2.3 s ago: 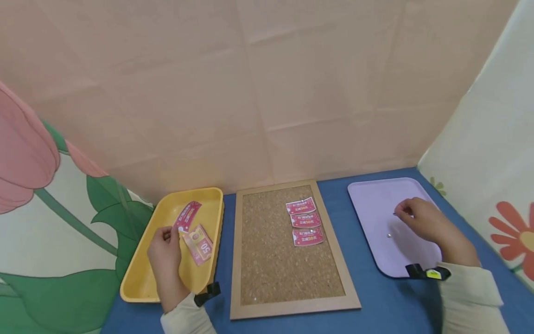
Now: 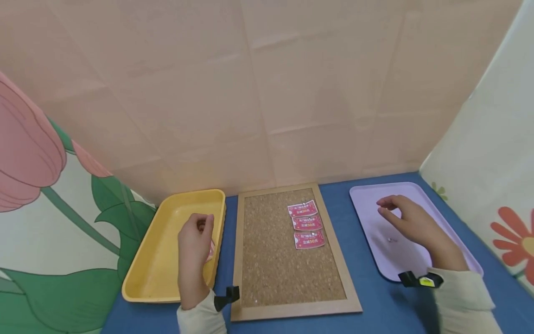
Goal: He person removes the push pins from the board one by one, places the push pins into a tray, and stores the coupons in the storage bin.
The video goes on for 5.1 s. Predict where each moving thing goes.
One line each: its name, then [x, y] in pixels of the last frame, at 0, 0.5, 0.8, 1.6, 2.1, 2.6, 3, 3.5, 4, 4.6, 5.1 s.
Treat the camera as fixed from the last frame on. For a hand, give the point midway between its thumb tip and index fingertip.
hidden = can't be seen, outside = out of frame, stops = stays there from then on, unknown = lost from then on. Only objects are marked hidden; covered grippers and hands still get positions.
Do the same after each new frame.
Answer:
left hand: [220, 216] [236, 210] [251, 210] [283, 216] [296, 223] [304, 222] [308, 227] [306, 233] stops
right hand: [387, 208] [377, 203] [369, 206] [346, 215] [330, 224] [318, 222] [319, 227] [322, 231] stops

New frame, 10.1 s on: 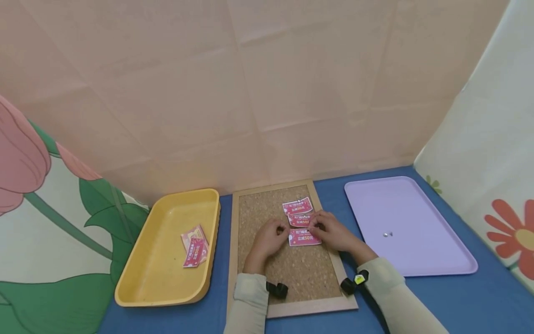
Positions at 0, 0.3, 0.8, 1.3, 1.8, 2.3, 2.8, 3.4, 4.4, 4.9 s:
pink coupon: [304, 238] [304, 238] [303, 238] [303, 236] [301, 236] [296, 232] [290, 229] [275, 223] [262, 224] [235, 232]
silver push pin: [308, 230] [309, 230] [309, 229] [310, 226] [312, 222] [318, 220] [323, 224] [336, 227] [352, 225] [372, 229]
left hand: [298, 231] [298, 231] [298, 231] [297, 229] [296, 228] [290, 223] [284, 220] [272, 214] [255, 216] [228, 225]
right hand: [320, 230] [321, 230] [321, 230] [320, 227] [325, 223] [328, 221] [334, 227] [348, 230] [364, 227] [383, 230]

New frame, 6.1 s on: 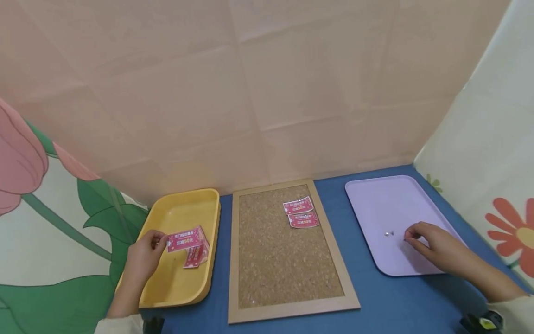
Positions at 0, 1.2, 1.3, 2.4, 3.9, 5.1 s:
pink coupon: [184, 240] [180, 251] [180, 251] [176, 264] stops
silver push pin: [405, 239] [400, 242] [400, 241] [399, 250] stops
left hand: [174, 239] [172, 251] [172, 251] [177, 243] [271, 206] [290, 199]
right hand: [414, 242] [409, 244] [409, 244] [405, 244] [338, 218] [313, 203]

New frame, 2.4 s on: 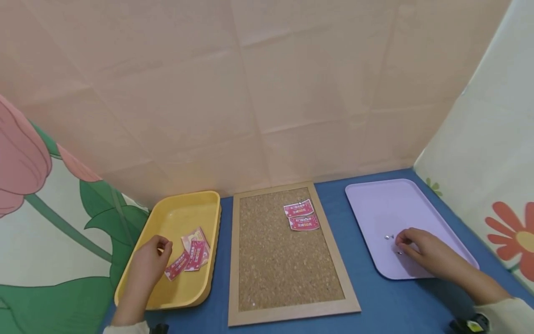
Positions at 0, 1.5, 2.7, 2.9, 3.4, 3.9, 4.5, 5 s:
left hand: [178, 245] [272, 209] [291, 201] [291, 203] [290, 204] [291, 206] [294, 215] [299, 221]
right hand: [405, 247] [339, 221] [313, 206] [311, 208] [313, 210] [316, 212] [317, 215] [315, 217]

